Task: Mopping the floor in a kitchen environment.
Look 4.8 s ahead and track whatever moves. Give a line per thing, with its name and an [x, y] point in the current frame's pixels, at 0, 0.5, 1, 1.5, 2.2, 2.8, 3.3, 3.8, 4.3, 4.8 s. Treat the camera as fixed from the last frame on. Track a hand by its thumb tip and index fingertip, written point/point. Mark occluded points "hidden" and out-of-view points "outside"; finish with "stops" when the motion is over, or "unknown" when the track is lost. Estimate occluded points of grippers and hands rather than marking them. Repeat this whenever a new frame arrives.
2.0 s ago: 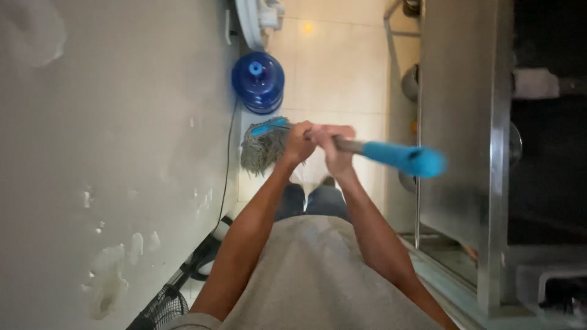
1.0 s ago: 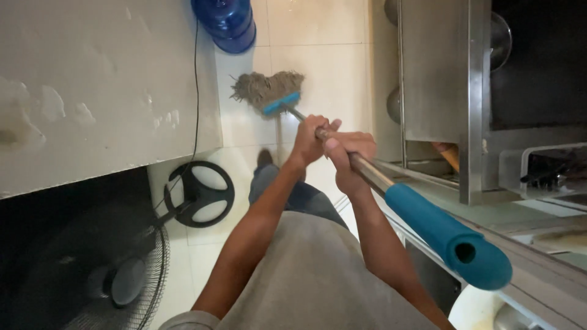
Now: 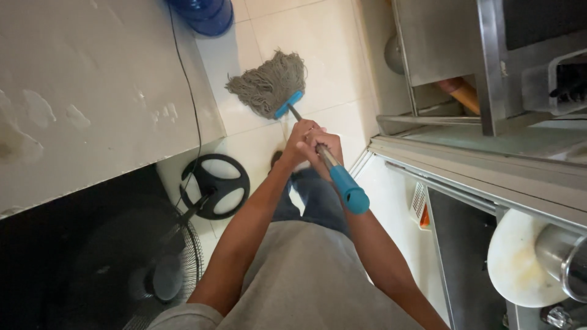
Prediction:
string mop with blue-gripped metal handle: [301, 120] [319, 132] [362, 155] [389, 155] [418, 161] [403, 146] [376, 129] [368, 126] [375, 137] [408, 159]
left hand: [323, 143]/[324, 132] [335, 146]/[330, 137] [370, 160]/[359, 164] [397, 167]/[387, 169] [419, 183]/[402, 173] [403, 167]/[384, 164] [370, 153]/[371, 143] [368, 143]/[363, 141] [375, 147]/[369, 146] [399, 164]/[399, 162]
right hand: [299, 144]/[315, 151] [326, 158]/[337, 167] [376, 206]/[385, 219] [431, 199]/[432, 217] [443, 195]/[446, 210] [428, 182]/[428, 197] [388, 151]/[381, 157] [365, 163]/[383, 171] [375, 159]/[379, 172] [412, 185]/[418, 199]

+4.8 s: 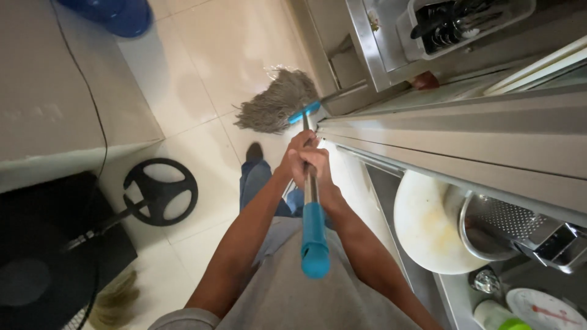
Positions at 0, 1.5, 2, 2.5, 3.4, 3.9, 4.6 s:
string mop with blue-gripped metal handle: [306, 128] [322, 146] [323, 141] [310, 121] [275, 47] outside outside
left hand: [313, 139]/[314, 137] [348, 152]/[338, 163] [350, 149]/[340, 157] [335, 128]/[325, 138] [308, 78]/[297, 84] [292, 41]/[281, 48] outside
right hand: [293, 152]/[303, 166] [334, 178]/[334, 187] [341, 173]/[339, 180] [326, 156]/[324, 165] [287, 71]/[288, 91] [264, 7]/[264, 33] outside

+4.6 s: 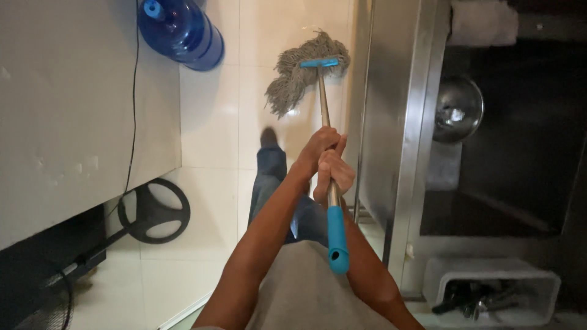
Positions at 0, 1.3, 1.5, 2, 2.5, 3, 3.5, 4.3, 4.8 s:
string mop with blue-gripped metal handle: [326, 117] outside outside outside outside outside outside outside outside
left hand: [343, 143]/[332, 148] outside outside outside outside outside outside outside outside
right hand: [325, 160]/[320, 172] outside outside outside outside outside outside outside outside

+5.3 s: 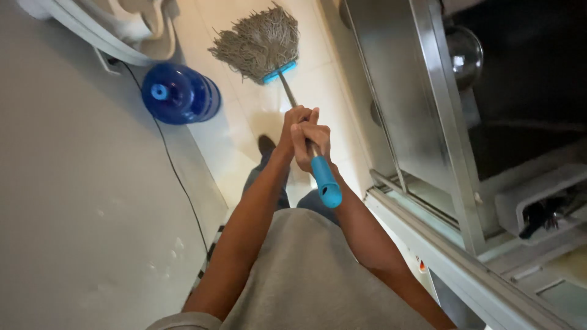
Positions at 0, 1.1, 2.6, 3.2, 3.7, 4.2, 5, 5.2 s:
string mop with blue-gripped metal handle: [293, 101] outside outside outside outside outside outside outside
left hand: [317, 114]/[305, 124] outside outside outside outside outside outside outside
right hand: [295, 124]/[297, 141] outside outside outside outside outside outside outside

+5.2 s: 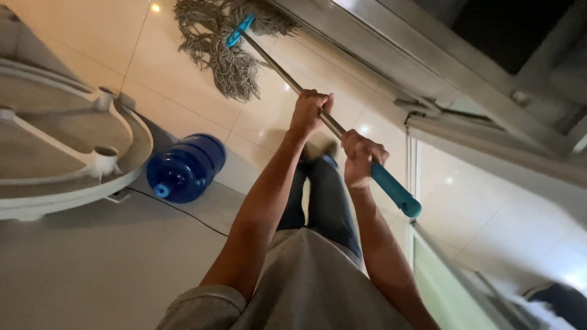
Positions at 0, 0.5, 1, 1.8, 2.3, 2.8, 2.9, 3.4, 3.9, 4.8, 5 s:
string mop with blue-gripped metal handle: [292, 82] [264, 56] [183, 20] outside outside outside outside outside outside [110, 26] [86, 8]
left hand: [332, 96]/[324, 109] [312, 66]/[306, 84] [250, 40]/[244, 58] [181, 2]/[179, 22] outside outside outside outside [173, 13]/[166, 31] [193, 43]/[182, 61] [176, 23]/[167, 41]
right hand: [361, 139]/[358, 158] [339, 99]/[342, 121] [242, 59]/[255, 82] [132, 8]/[150, 29] outside outside outside outside [61, 12]/[78, 34] [114, 62]/[134, 81] [104, 18]/[117, 34]

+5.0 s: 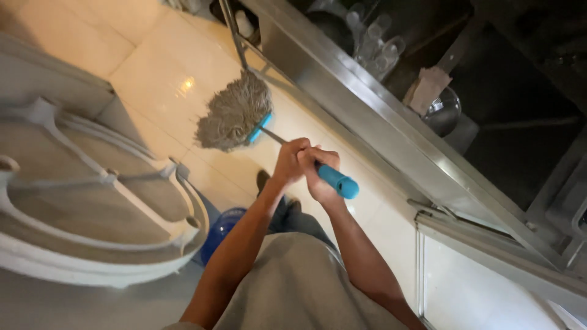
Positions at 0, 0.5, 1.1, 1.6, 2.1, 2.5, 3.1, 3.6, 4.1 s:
string mop with blue-gripped metal handle: [280, 140] [264, 118] [282, 53] [291, 40] [318, 48] [316, 69] [309, 60] [282, 52] [282, 52]
left hand: [317, 150]/[304, 158] [306, 128]/[310, 121] [298, 44]/[304, 26] [301, 43]/[302, 39] [330, 55]/[333, 50] [346, 63]/[362, 41] [328, 30]/[348, 42] [362, 27]/[368, 35] [368, 27]/[375, 23]
right hand: [302, 153]/[303, 161] [277, 113]/[286, 124] [279, 14]/[283, 21] outside [322, 16]/[331, 12] [332, 26]/[341, 27] [336, 37]/[349, 18] [359, 5]/outside [370, 3]/[372, 5]

